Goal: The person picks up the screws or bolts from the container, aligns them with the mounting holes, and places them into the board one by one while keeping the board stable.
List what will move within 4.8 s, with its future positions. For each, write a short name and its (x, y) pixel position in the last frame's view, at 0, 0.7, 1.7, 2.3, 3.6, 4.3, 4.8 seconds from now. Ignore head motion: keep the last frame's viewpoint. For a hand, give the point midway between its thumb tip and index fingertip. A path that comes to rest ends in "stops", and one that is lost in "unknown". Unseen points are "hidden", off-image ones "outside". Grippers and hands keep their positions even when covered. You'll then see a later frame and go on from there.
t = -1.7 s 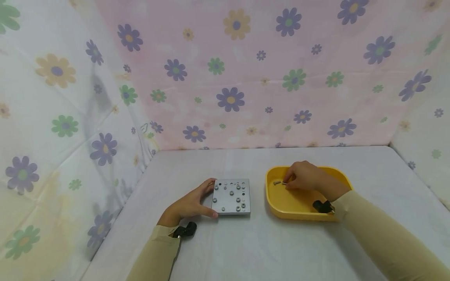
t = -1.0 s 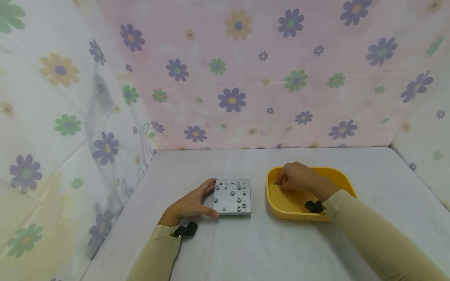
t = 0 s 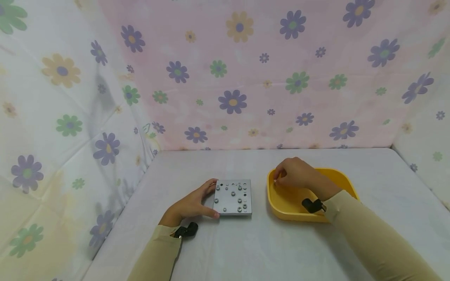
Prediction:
small silver screw: (275, 181) (272, 177) (266, 180) (256, 184) (245, 194) stops
right hand: (271, 182) (268, 177) (262, 178) (251, 182) (240, 192) stops

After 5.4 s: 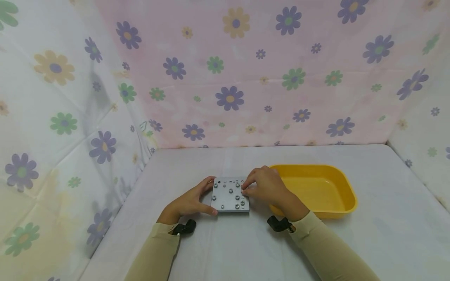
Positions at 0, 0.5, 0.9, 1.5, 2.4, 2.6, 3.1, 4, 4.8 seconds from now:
right hand: (237, 192) (238, 192) (238, 192) (238, 191) (248, 189) (250, 188) (257, 185) (282, 187) (305, 183)

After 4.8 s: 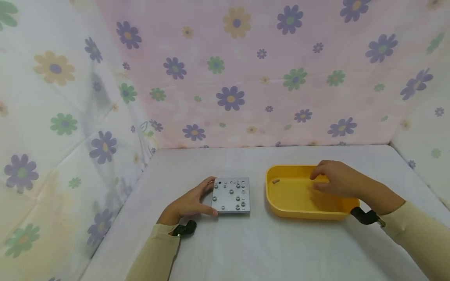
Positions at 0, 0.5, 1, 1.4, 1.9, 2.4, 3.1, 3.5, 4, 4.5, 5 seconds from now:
small silver screw: (276, 181) (276, 181) (276, 181) (276, 181) (276, 181) (276, 181) (274, 183) (271, 183) (271, 179) (270, 175) (268, 169)
right hand: (307, 184) (304, 183) (295, 180) (288, 180) (279, 180) (272, 183) (270, 187) (267, 188) (266, 182) (265, 176) (263, 167)

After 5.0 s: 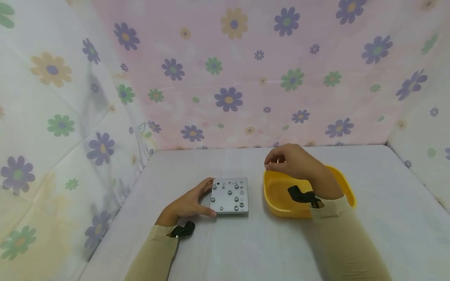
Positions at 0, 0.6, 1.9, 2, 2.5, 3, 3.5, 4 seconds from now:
small silver screw: (266, 169) (249, 174) (243, 184) stops
right hand: (262, 168) (246, 173) (237, 181) (237, 181) (237, 181) (239, 182) stops

